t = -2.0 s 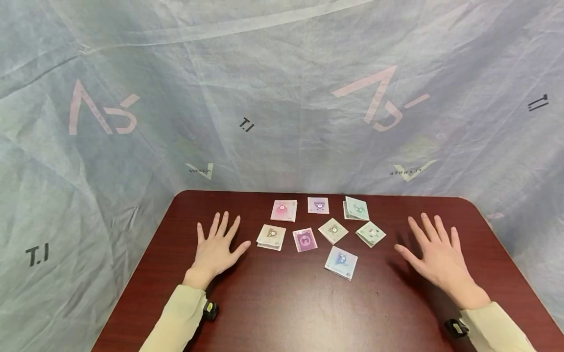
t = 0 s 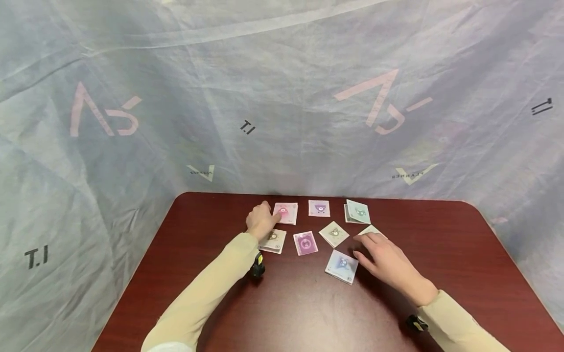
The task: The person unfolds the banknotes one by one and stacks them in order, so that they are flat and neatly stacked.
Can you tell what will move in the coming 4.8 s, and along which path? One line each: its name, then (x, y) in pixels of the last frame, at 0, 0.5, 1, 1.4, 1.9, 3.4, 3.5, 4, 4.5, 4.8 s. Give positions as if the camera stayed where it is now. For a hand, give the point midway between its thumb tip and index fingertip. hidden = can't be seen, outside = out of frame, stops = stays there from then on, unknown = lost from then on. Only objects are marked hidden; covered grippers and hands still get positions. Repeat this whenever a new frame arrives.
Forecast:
pink 100 banknote: (285, 213) (286, 214) (285, 213) (287, 214) (291, 215) (328, 238) stops
left hand: (276, 215) (276, 217) (274, 218) (274, 218) (280, 221) (316, 248) (317, 248) (321, 251) stops
right hand: (357, 246) (359, 246) (361, 247) (364, 247) (360, 250) (343, 237) (343, 236) (344, 235) stops

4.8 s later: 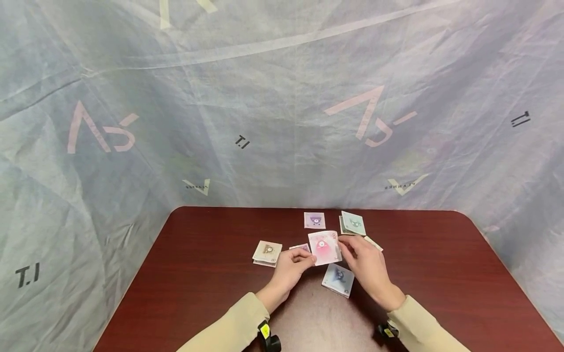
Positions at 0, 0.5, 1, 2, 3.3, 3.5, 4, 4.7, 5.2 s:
pink 100 banknote: (324, 247) (327, 250) (329, 248) (326, 249) (328, 265) (325, 267) (328, 270) (317, 283) (306, 294)
left hand: (317, 260) (318, 262) (320, 260) (316, 262) (300, 257) (304, 254) (305, 256) (288, 276) (278, 284)
right hand: (341, 242) (342, 245) (341, 239) (341, 247) (350, 258) (349, 260) (353, 263) (347, 279) (336, 291)

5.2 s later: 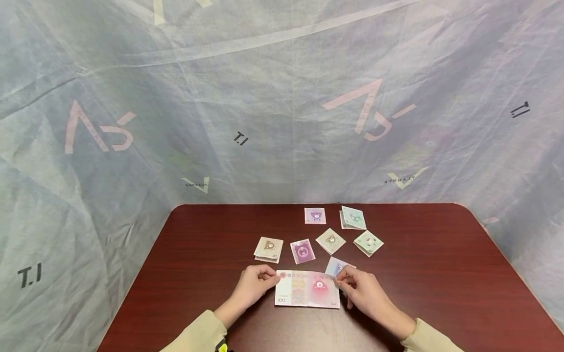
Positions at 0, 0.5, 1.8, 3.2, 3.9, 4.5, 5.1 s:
left hand: (280, 280) (285, 283) (289, 292) stops
right hand: (337, 285) (343, 283) (343, 285) (337, 295) (343, 274) (367, 235) (367, 219)

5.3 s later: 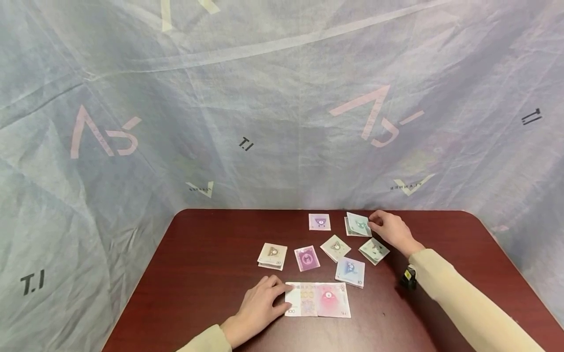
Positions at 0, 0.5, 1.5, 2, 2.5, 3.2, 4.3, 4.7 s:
green 50 banknote: (358, 224) (357, 226) (359, 225) (363, 224) (363, 220) (354, 233) (334, 256) (329, 262)
left hand: (292, 297) (291, 296) (292, 299) (292, 297) (292, 298) (290, 298) (290, 295) (303, 269)
right hand: (370, 223) (365, 221) (372, 226) (379, 223) (380, 222) (372, 236) (352, 258) (347, 264)

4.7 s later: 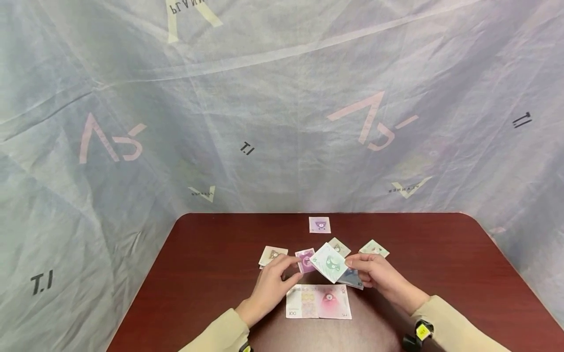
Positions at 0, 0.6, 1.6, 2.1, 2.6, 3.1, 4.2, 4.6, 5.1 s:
green 50 banknote: (329, 262) (327, 266) (324, 268) (323, 267) (321, 264) (320, 264) (321, 265) (321, 267) (324, 273)
left hand: (303, 270) (311, 263) (308, 265) (308, 262) (308, 264) (308, 259) (309, 263) (309, 265) (312, 270)
right hand: (347, 265) (344, 268) (341, 268) (337, 265) (336, 266) (335, 267) (336, 266) (341, 258) (338, 253)

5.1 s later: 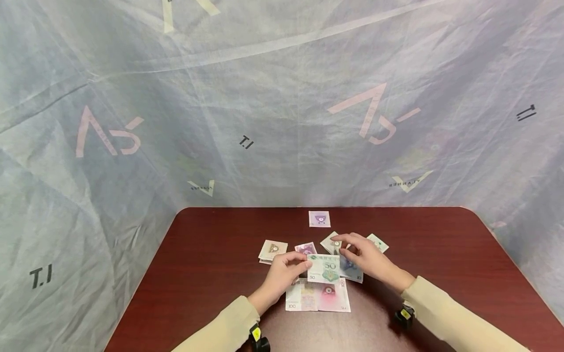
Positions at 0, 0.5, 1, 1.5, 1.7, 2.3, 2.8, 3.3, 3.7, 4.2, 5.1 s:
green 50 banknote: (323, 268) (323, 260) (324, 250) (324, 247) (325, 247) (323, 249) (322, 257) (320, 274) (319, 286) (317, 290) (320, 296)
left hand: (311, 265) (304, 256) (301, 248) (300, 249) (299, 250) (298, 247) (299, 258) (297, 274) (295, 283) (294, 288) (295, 294)
right hand: (337, 248) (347, 252) (350, 247) (352, 244) (353, 241) (354, 254) (352, 260) (348, 277) (345, 289) (342, 293) (347, 299)

